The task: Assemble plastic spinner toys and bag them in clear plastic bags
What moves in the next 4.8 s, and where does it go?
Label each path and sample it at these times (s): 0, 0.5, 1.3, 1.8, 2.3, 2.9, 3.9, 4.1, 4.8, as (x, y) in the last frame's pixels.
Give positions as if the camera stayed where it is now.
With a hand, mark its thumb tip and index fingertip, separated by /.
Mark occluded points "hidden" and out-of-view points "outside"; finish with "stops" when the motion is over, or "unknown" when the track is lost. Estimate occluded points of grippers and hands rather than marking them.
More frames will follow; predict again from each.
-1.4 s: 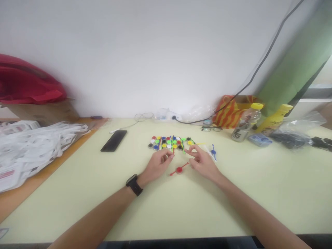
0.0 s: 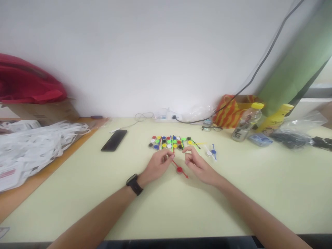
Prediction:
yellow spinner disc: (190, 143) (190, 143) (190, 143) (190, 143) (190, 143) (190, 143) (190, 143) (189, 143) (179, 173)
yellow plastic stick: (198, 145) (198, 145) (198, 145) (198, 145) (198, 145) (196, 144) (194, 145) (195, 145) (186, 169)
left hand: (174, 156)/(175, 159) (174, 156)/(175, 159) (174, 156)/(175, 159) (174, 157)/(175, 159) (174, 157)/(175, 160) (174, 158)/(176, 160) (175, 158)/(176, 161) (174, 158)/(176, 161) (182, 179)/(180, 170)
right hand: (188, 161)/(183, 155) (192, 164)/(185, 156) (197, 164)/(196, 166) (210, 156)/(206, 154) (193, 153)/(189, 147) (198, 149)/(197, 149) (201, 149)/(195, 146) (202, 149)/(196, 146) (195, 167)/(191, 170)

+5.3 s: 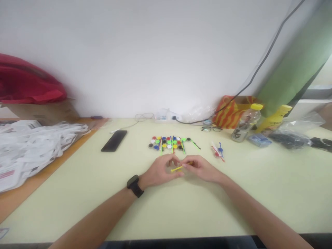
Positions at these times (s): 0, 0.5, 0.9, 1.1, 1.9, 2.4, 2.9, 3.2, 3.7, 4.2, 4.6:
left hand: (183, 173)/(180, 166) (179, 170)/(180, 167) (179, 170)/(180, 169) (179, 170)/(180, 170) (175, 157)/(176, 157) (174, 155)/(175, 154) (178, 161)/(179, 163) (181, 170)/(181, 170) (181, 172)/(181, 171) (180, 170)/(179, 165) (169, 150)/(172, 151)
right hand: (183, 165)/(182, 170) (182, 171)/(183, 167) (183, 173)/(184, 169) (185, 174)/(185, 169) (188, 159)/(190, 167) (178, 192)/(173, 179) (184, 171)/(179, 171) (182, 173)/(180, 173) (179, 172)/(181, 173) (184, 167)/(182, 162) (197, 148)/(207, 165)

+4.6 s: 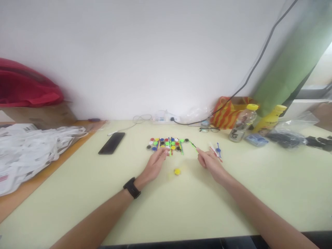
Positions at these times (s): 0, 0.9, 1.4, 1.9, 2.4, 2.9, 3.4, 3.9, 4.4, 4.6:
green plastic stick: (192, 145) (192, 145) (194, 149) (196, 153) (196, 152) (189, 144) (187, 144) (187, 144) (187, 142) (190, 144)
blue plastic stick: hidden hidden hidden (182, 147) (182, 147) (182, 147) (182, 147) (184, 148) (188, 154) (186, 154)
left hand: (167, 152)/(171, 152) (171, 156)/(171, 156) (171, 157)/(172, 158) (171, 157)/(172, 159) (171, 155)/(171, 157) (171, 156)/(171, 157) stops
right hand: (195, 149)/(205, 166) (198, 161)/(193, 157) (195, 157)/(193, 149) (195, 157)/(192, 153) (198, 153)/(196, 155) (194, 153)/(187, 150) (191, 151)/(185, 149) (192, 150)/(188, 151) (194, 149)/(190, 150) (193, 149)/(190, 146)

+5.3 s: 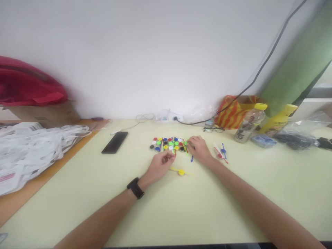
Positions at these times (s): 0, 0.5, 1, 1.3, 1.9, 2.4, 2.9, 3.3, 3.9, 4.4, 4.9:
yellow spinner disc: (181, 172) (181, 172) (181, 172) (181, 172) (181, 172) (180, 172) (199, 157) (209, 150) (211, 153) stops
yellow plastic stick: (181, 172) (181, 172) (181, 172) (181, 172) (181, 172) (179, 170) (197, 156) (207, 149) (212, 154) stops
green spinner disc: (186, 143) (186, 143) (187, 146) (187, 148) (187, 151) (172, 155) (177, 163) (182, 173) stops
green plastic stick: (191, 145) (191, 145) (199, 144) hidden hidden hidden hidden hidden (187, 161) (183, 164) (181, 168)
left hand: (175, 158)/(176, 160) (175, 158)/(176, 160) (175, 158)/(176, 160) (175, 158)/(176, 160) (177, 159)/(176, 156) (175, 159)/(173, 154) (176, 167)/(179, 163) (184, 177)/(185, 172) (178, 163)/(180, 153) (179, 165)/(181, 168) (179, 171)/(182, 169)
right hand: (188, 145)/(186, 145) (188, 144)/(187, 145) (200, 145)/(198, 147) (194, 149)/(193, 152) (191, 149)/(191, 152) (182, 166)/(182, 166) (201, 155)/(202, 159) (212, 151)/(213, 153) (190, 162)/(188, 164) (186, 167)/(187, 167) (185, 174)/(186, 170)

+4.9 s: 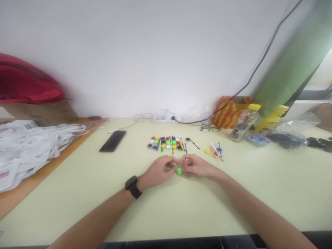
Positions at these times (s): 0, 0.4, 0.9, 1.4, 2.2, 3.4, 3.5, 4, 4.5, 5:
left hand: (176, 169)/(180, 166) (177, 170)/(179, 165) (173, 156)/(176, 156) (171, 153)/(172, 152) (171, 154)/(172, 155) stops
right hand: (182, 172)/(183, 168) (182, 173)/(183, 169) (188, 159)/(190, 168) (192, 156)/(194, 160) (199, 157)/(195, 153) (194, 152)/(193, 149) (196, 152)/(194, 150) (201, 145)/(199, 145) (203, 147)/(197, 147) (200, 148)/(193, 145)

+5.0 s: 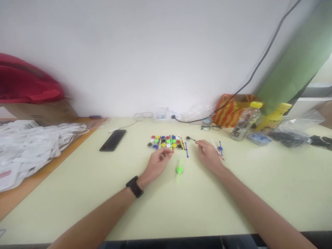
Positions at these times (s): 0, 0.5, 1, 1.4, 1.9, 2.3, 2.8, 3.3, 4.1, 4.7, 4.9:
green spinner disc: (179, 170) (179, 170) (179, 170) (179, 170) (179, 169) (186, 165) (195, 159) (204, 153) (204, 153) hidden hidden
green plastic stick: (179, 169) (179, 169) (179, 169) (179, 169) (175, 167) (183, 163) (194, 158) (204, 153) (204, 153) hidden hidden
black spinner disc: (188, 138) (190, 140) (193, 159) (177, 163) (177, 163) (177, 163) (180, 168) stops
black plastic stick: (193, 140) (197, 142) (201, 155) (186, 159) (175, 153) (199, 136) (192, 142) (179, 162) (180, 164) (180, 168) (180, 168)
left hand: (172, 154)/(172, 155) (172, 154)/(173, 155) (172, 155)/(173, 156) (175, 158)/(176, 156) (172, 156)/(178, 160) (173, 158)/(178, 162) (175, 159)/(177, 154) (178, 163)/(179, 163) (179, 165)/(181, 162) (173, 154)/(175, 154) (170, 151)/(172, 150)
right hand: (201, 147)/(193, 144) (204, 148)/(197, 147) (211, 152)/(210, 158) (200, 158)/(195, 163) (180, 172)/(177, 163) (201, 152)/(200, 146) (199, 150)/(196, 151) (182, 165)/(184, 164) (184, 168)/(183, 166) (189, 157)/(192, 165) (192, 152)/(204, 168)

